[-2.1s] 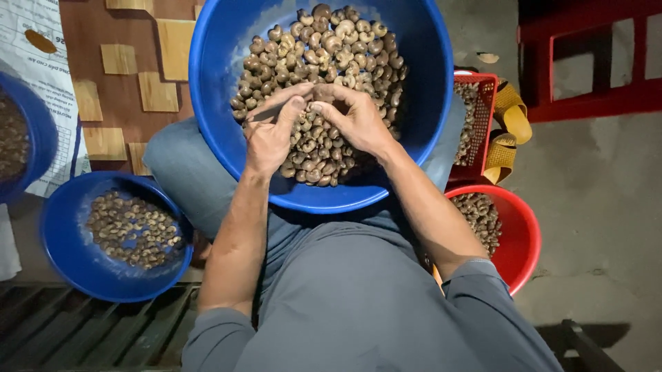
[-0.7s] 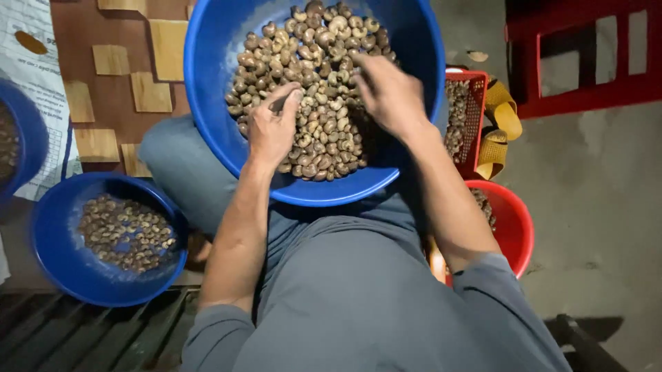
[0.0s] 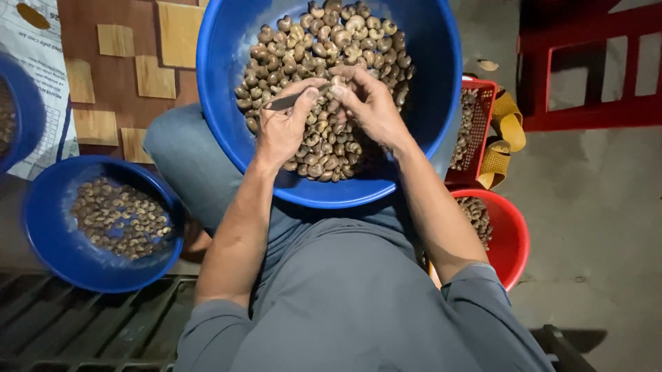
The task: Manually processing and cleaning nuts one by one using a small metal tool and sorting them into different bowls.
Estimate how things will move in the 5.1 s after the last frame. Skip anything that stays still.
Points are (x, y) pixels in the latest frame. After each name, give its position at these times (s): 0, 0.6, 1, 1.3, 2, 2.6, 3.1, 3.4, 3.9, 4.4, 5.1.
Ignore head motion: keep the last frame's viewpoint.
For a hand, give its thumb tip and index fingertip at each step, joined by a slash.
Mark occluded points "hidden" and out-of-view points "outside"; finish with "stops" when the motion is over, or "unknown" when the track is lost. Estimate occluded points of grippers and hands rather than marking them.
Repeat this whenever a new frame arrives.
small dark metal knife: (286, 102) (281, 103) (281, 104) (280, 103) (284, 104) (283, 102) (298, 105) (311, 113) hidden hidden (293, 107)
cashew nut: (335, 83) (332, 89) (331, 92) (329, 88) (331, 87) (346, 91) hidden hidden hidden hidden hidden
left hand: (315, 95)/(321, 80) (313, 95)/(322, 86) (313, 96)/(324, 86) (315, 97)/(322, 85) (318, 96)/(325, 87) (314, 93)/(322, 85) (321, 101)/(323, 89) (329, 109)/(333, 100) (323, 125)/(326, 114) (314, 128)/(327, 123) (310, 98)/(312, 79)
right hand: (334, 92)/(330, 72) (330, 104)/(328, 73) (336, 102)/(325, 75) (330, 105)/(329, 76) (330, 105)/(329, 80) (349, 98)/(341, 78) (482, 174)/(482, 174) (484, 203)/(496, 193) (317, 104)/(328, 92) (326, 95)/(337, 95) (356, 86)/(358, 81)

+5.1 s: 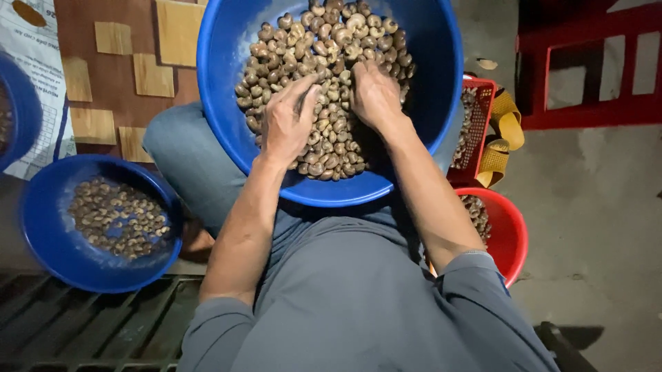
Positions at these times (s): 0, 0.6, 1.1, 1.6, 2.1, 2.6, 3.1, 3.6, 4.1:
small dark metal knife: (299, 102) (294, 100) (292, 98) (292, 97) (294, 97) (293, 98) (284, 95) (277, 94) (291, 98)
cashew nut: hidden (333, 86) (331, 80) (330, 82) (334, 84) (333, 81) (334, 81) (386, 70) hidden
left hand: (316, 93)/(318, 75) (322, 95)/(326, 77) (320, 93)/(327, 80) (323, 93)/(329, 82) (320, 89)/(326, 81) (323, 91)/(326, 74) (318, 89)/(322, 73) (306, 83)/(310, 69) (316, 92)/(321, 79)
right hand: (360, 83)/(362, 78) (333, 96)/(329, 74) (335, 96)/(331, 70) (333, 96)/(329, 68) (329, 91)/(328, 80) (332, 89)/(324, 64) (335, 94)/(335, 65) (381, 81)/(389, 56) (473, 203)/(471, 201)

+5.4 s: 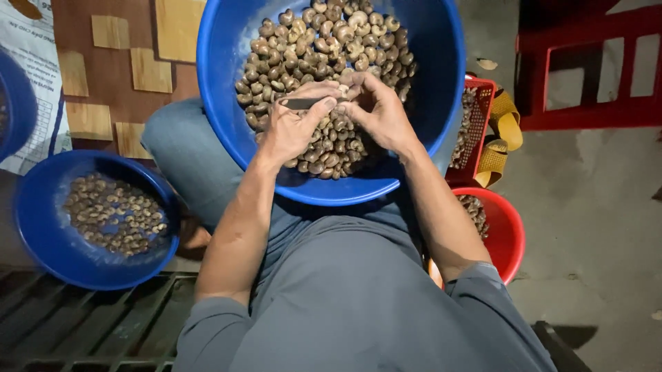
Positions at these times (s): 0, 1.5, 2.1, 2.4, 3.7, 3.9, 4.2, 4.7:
small dark metal knife: (303, 103) (295, 99) (292, 92) (297, 90) (292, 96) (292, 96) (295, 101) (297, 101)
left hand: (336, 101)/(339, 94) (327, 91)/(332, 84) (319, 86)/(321, 72) (321, 85)/(324, 77) (323, 91)/(328, 77) (323, 91)/(328, 77) (325, 96)/(328, 77) (330, 95)/(336, 87)
right hand: (343, 107)/(346, 84) (353, 95)/(343, 88) (475, 181)/(471, 184) (467, 205)/(480, 205) (336, 95)/(347, 77) (337, 99)/(348, 80) (335, 98)/(346, 81) (336, 95)/(342, 76)

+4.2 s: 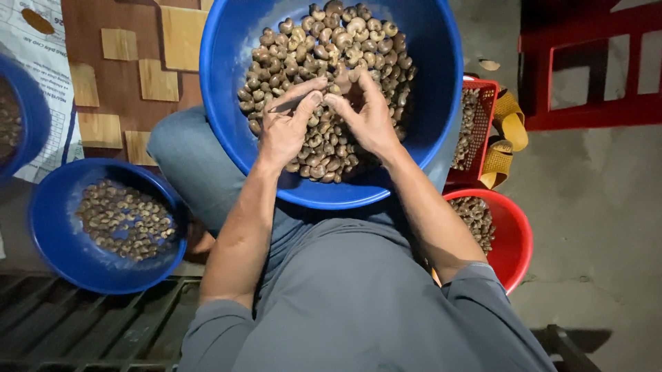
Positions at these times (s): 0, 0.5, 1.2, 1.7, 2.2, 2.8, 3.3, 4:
left hand: (318, 99)/(321, 81) (322, 98)/(328, 90) (318, 100)/(329, 90) (324, 101)/(330, 93) (309, 90)/(315, 81) (311, 95)/(316, 82) (312, 93)/(317, 80) (317, 91)/(324, 81)
right hand: (327, 101)/(338, 84) (330, 98)/(335, 79) (329, 100)/(337, 78) (327, 104)/(338, 83) (473, 132)/(492, 126) (453, 211)/(470, 213) (377, 90)/(381, 69) (341, 73)/(335, 68)

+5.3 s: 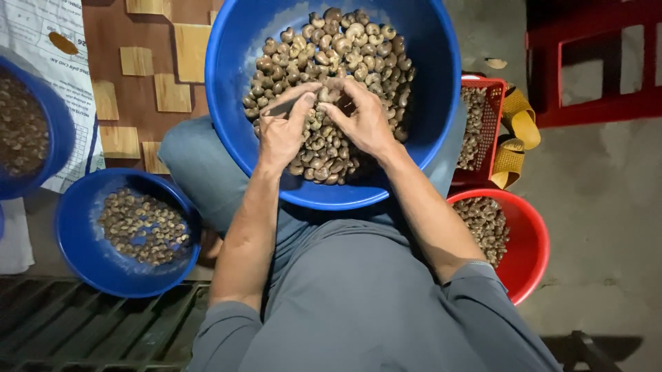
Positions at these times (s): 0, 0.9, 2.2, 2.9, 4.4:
cashew nut: (327, 94) (351, 91) hidden hidden hidden
right hand: (323, 104)/(328, 83) (344, 99)/(341, 77) (368, 118)/(369, 93) (330, 107)/(330, 100) (329, 104)/(325, 81)

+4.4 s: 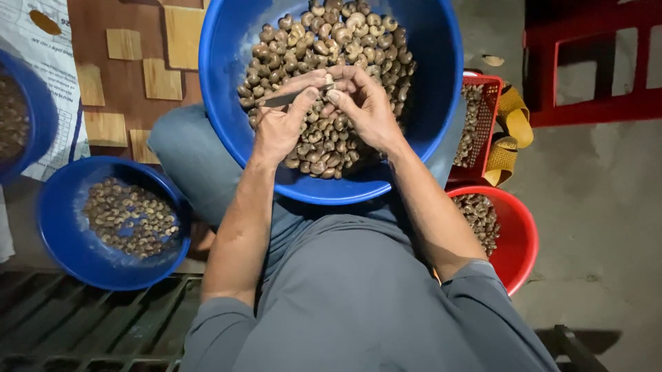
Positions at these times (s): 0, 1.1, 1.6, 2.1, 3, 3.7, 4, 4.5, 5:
left hand: (316, 95)/(322, 82) (314, 93)/(318, 77) (318, 94)/(320, 78) (310, 90)/(314, 74) (311, 98)/(316, 85) (310, 95)/(310, 82) (308, 92)/(307, 75) (308, 91)/(315, 76) (305, 87)/(310, 71)
right hand: (332, 95)/(329, 71) (329, 98)/(325, 79) (338, 91)/(327, 76) (344, 87)/(333, 77) (476, 205)/(479, 202) (339, 97)/(337, 68) (332, 92)/(336, 73) (324, 91)/(323, 69) (323, 92)/(318, 64)

